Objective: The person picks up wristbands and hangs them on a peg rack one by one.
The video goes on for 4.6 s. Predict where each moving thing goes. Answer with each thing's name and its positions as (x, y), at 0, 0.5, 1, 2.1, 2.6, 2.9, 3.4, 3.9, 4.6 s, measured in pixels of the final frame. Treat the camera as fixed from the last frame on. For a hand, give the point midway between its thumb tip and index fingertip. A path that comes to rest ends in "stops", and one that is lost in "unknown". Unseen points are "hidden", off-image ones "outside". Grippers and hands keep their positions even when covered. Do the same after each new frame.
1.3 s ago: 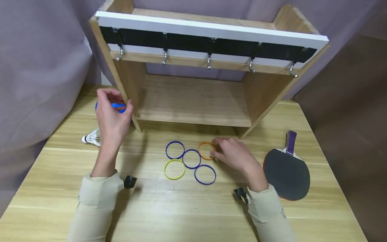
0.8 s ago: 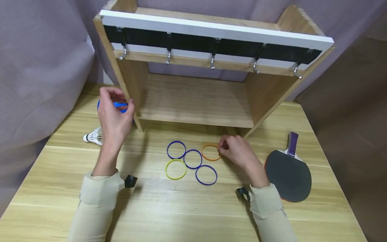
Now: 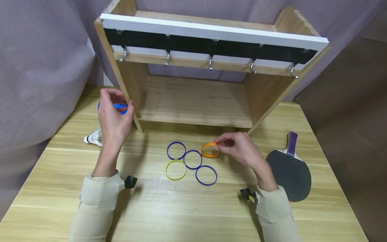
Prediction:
orange wristband: (210, 150) (155, 130) (124, 66) (126, 71) stops
right hand: (221, 146) (178, 123) (154, 71) (192, 129) (208, 154) (210, 154) (209, 153) (205, 151) (201, 151)

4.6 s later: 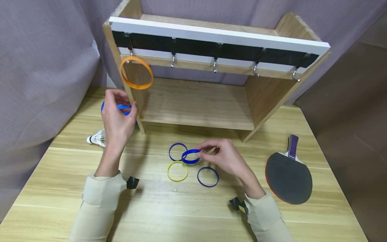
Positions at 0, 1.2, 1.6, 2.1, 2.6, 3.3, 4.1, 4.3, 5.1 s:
blue wristband: (191, 157) (174, 78) stops
blue wristband: (208, 177) (208, 177) (208, 177) (208, 177) (208, 177) (211, 176) (193, 177) (189, 152) (212, 81)
right hand: (203, 152) (198, 86) (199, 88) (206, 138) (222, 169) (223, 170) (208, 169) (213, 145) (231, 90)

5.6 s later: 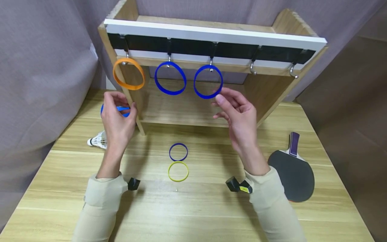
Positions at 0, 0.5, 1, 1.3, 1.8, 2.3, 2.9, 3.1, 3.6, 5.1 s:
blue wristband: (178, 152) (178, 152) (178, 152) (188, 153) (192, 149) (237, 89) (246, 82) stops
right hand: (225, 96) (194, 143) (192, 150) (201, 149) (203, 140) (257, 93) (267, 90) (266, 91) (212, 132) (193, 159)

